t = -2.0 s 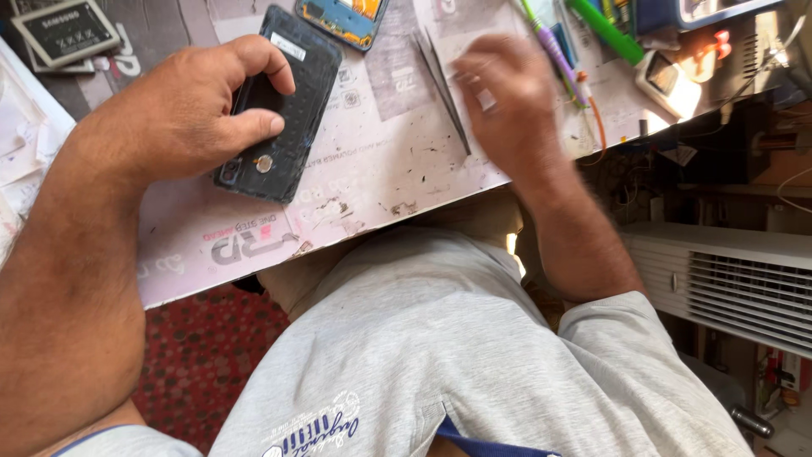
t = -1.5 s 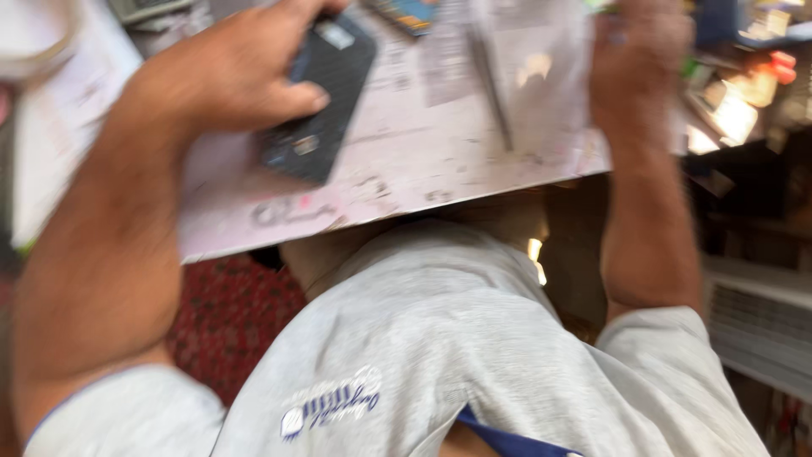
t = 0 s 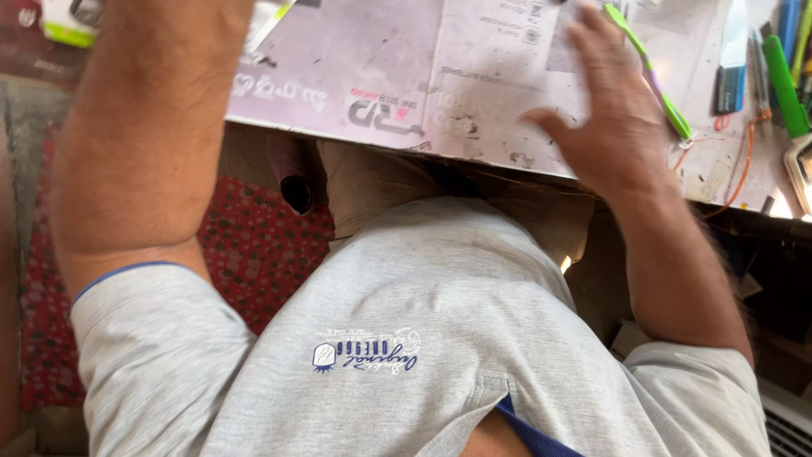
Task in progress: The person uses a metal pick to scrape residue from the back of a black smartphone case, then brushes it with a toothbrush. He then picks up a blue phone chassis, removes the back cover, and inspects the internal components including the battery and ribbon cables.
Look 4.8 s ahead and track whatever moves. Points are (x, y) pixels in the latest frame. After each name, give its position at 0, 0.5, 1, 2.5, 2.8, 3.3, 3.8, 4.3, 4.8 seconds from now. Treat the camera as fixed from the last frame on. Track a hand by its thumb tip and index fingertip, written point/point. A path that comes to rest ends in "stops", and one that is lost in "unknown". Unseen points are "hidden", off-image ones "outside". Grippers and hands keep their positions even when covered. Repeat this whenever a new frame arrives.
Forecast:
black phone back cover: hidden hidden hidden (466, 15) (473, 30) (476, 30) (480, 44) (487, 46) (492, 45)
green and purple toothbrush: (648, 72) (648, 72) (648, 72) (551, 88) (606, 46) (618, 58) (609, 64) (599, 30) (552, 71)
right hand: (536, 105)/(582, 25) (388, 123)/outside (414, 216)/(384, 194) (599, 57)/(570, 59) (613, 60)/(587, 73) (609, 77)/(589, 75) (611, 69)/(606, 58) (605, 60)/(609, 41) (576, 74)/(568, 60)

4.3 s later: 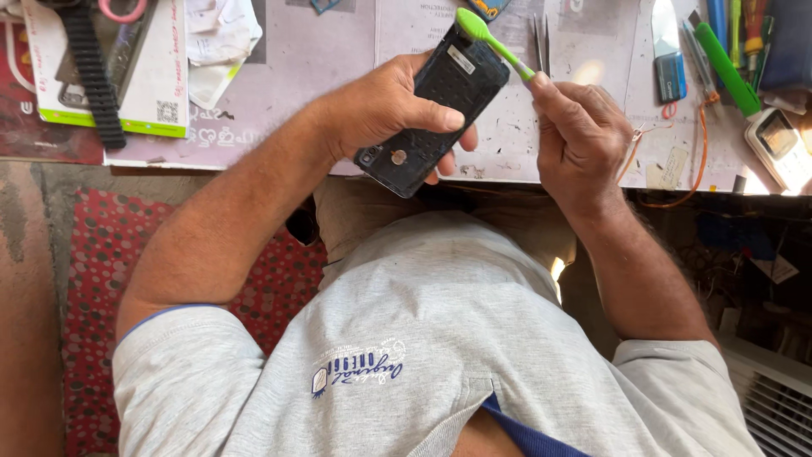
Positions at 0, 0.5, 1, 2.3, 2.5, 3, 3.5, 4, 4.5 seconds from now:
black phone back cover: (434, 108) (431, 110) (424, 109) (414, 79) (413, 76) (411, 70) (412, 67) (414, 63) (414, 88)
green and purple toothbrush: (535, 80) (501, 118) (517, 91) (443, 159) (438, 165) (493, 153) (497, 167) (510, 157) (534, 123)
left hand: (457, 118)/(467, 91) (401, 25)/(481, 89) (396, 19)/(465, 74) (395, 17)/(442, 50) unknown
right hand: (546, 103)/(542, 89) (524, 117)/(512, 108) (520, 115)/(508, 107) (461, 186)/(454, 166) (459, 186)/(451, 168) (474, 172)/(466, 155) (496, 183)/(493, 169) (515, 163)/(506, 152) (536, 143)/(519, 133)

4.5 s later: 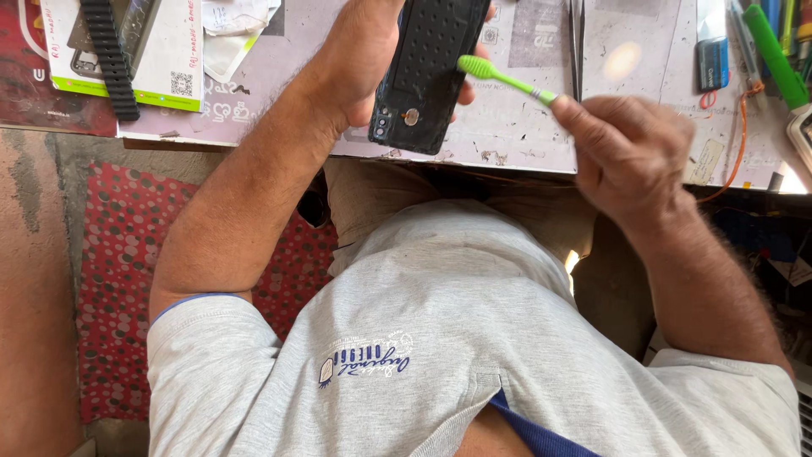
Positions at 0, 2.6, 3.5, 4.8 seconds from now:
black phone back cover: (429, 61) (298, 45) hidden (410, 55)
green and purple toothbrush: (556, 100) (653, 55) stops
left hand: outside/(477, 19) outside/(337, 19) (502, 89)/(458, 6) (305, 85)/(304, 88)
right hand: (557, 122)/(539, 111) (378, 234)/(345, 181) (616, 58)/(495, 46) (455, 154)/(462, 145)

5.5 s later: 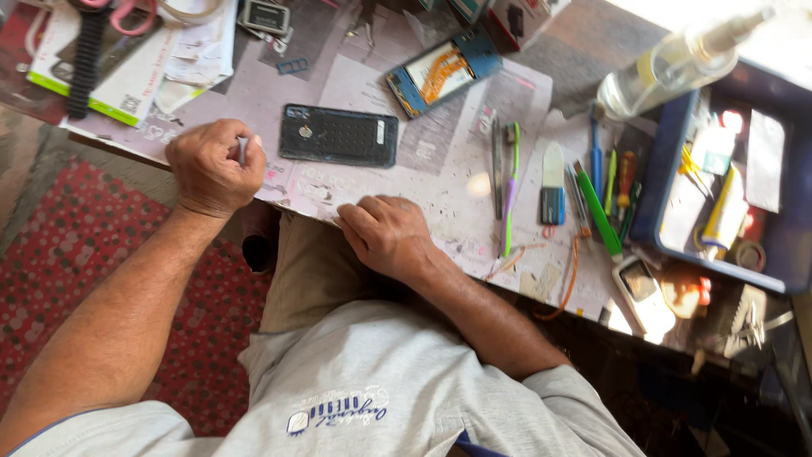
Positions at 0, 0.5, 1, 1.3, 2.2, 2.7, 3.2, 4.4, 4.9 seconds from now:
black phone back cover: (339, 136) (339, 136) (339, 136) (339, 136) (329, 135) (324, 136) (329, 136) (309, 139) (309, 139)
blue phone chassis with orange ribbon cables: (444, 72) (444, 72) (444, 72) (444, 72) (444, 72) (444, 72) (434, 92) (419, 141) (419, 141)
small clear plastic bag: (429, 25) (429, 25) hidden hidden hidden hidden hidden hidden (377, 56)
left hand: (253, 135)/(244, 140) (250, 129)/(240, 135) (253, 112)/(244, 118) (231, 92)/(234, 97) (303, 151)/(294, 108) (306, 169)/(303, 119) (305, 157)/(310, 121) (232, 92)/(217, 77) (218, 92)/(203, 81)
right hand: (339, 221)/(343, 216) (336, 194)/(343, 193) (336, 191)/(341, 190) (385, 207)/(390, 207) (398, 171)/(408, 139) (372, 131)/(380, 96) (394, 113)/(403, 96) unknown

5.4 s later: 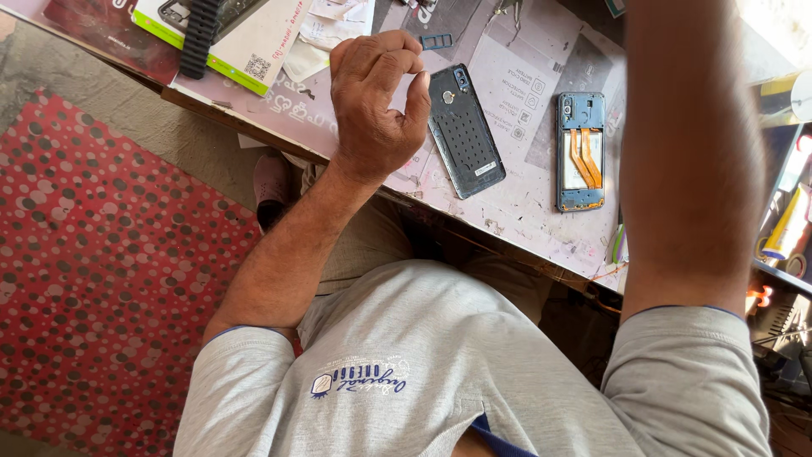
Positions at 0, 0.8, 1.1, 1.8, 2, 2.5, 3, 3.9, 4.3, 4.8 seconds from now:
black phone back cover: (463, 131) (470, 131) (485, 130) (476, 96) stops
blue phone chassis with orange ribbon cables: (581, 151) (581, 151) (581, 151) (599, 134) (597, 135) (584, 152) (559, 180) (593, 179) (593, 195) (589, 212)
left hand: (424, 73)/(421, 67) (409, 80)/(383, 52) (412, 82)/(390, 59) (437, 78)/(413, 62) (436, 77)/(415, 64) (464, 117)/(453, 107) (479, 129)/(476, 113) (583, 146)/(591, 128) (597, 165)/(620, 141) (592, 177)/(605, 162)
right hand: (516, 11)/outside (455, 165)/(482, 108) (471, 142)/(484, 107) (567, 177)/(622, 142) (566, 178)/(629, 137) (582, 170)/(596, 154) (590, 206)/(568, 183) (635, 207)/(566, 166) (612, 225)/(564, 163) (582, 235)/(570, 173)

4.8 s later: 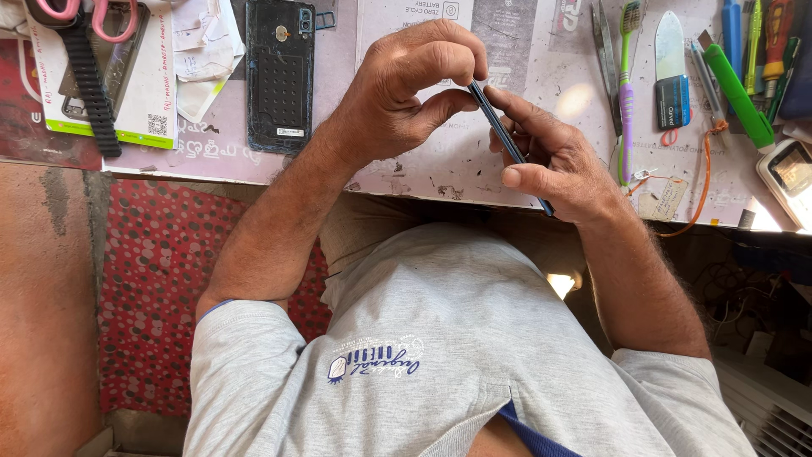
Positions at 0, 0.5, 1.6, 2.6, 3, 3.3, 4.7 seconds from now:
blue phone chassis with orange ribbon cables: (510, 146) (507, 144) (502, 143) (530, 145) (533, 141) (536, 147) (547, 137)
left hand: (484, 106)/(467, 89) (494, 114)/(474, 81) (480, 122)/(451, 94) (523, 180)/(522, 131) (537, 177)/(537, 164) (539, 178)/(537, 170) (525, 119)/(520, 80)
right hand: (508, 176)/(496, 99) (512, 172)/(490, 102) (510, 174)/(486, 102) (549, 98)/(503, 92) (528, 107)/(506, 110) (521, 102)/(503, 107) (557, 157)/(493, 94)

